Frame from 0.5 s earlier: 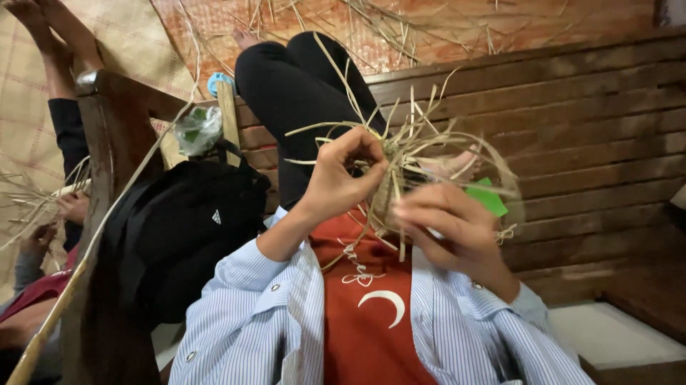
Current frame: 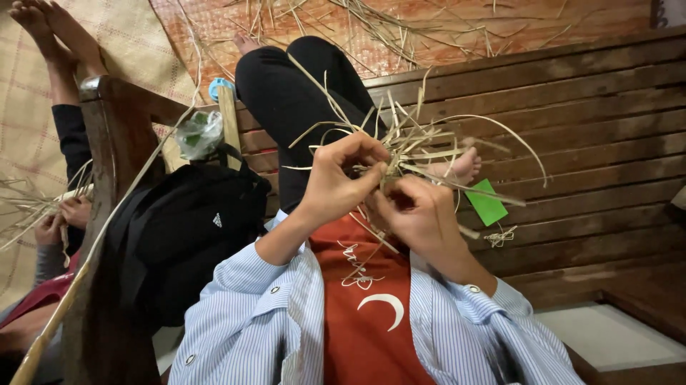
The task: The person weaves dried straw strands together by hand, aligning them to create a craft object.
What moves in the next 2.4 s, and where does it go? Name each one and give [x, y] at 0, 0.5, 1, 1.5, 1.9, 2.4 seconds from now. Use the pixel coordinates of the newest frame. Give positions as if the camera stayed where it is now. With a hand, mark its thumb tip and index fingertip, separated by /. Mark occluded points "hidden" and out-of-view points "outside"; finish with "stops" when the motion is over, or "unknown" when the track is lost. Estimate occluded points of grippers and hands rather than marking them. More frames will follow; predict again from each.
left hand: [385, 169]/[388, 158] [379, 170]/[390, 148] [378, 188]/[385, 180] [384, 182]/[390, 176] [382, 179]/[384, 177] [373, 181]/[378, 173]
right hand: [367, 195]/[388, 202] [387, 181]/[392, 176] [389, 183]/[389, 179] [397, 177]/[396, 171] [391, 169]/[396, 166] [397, 183]/[385, 183]

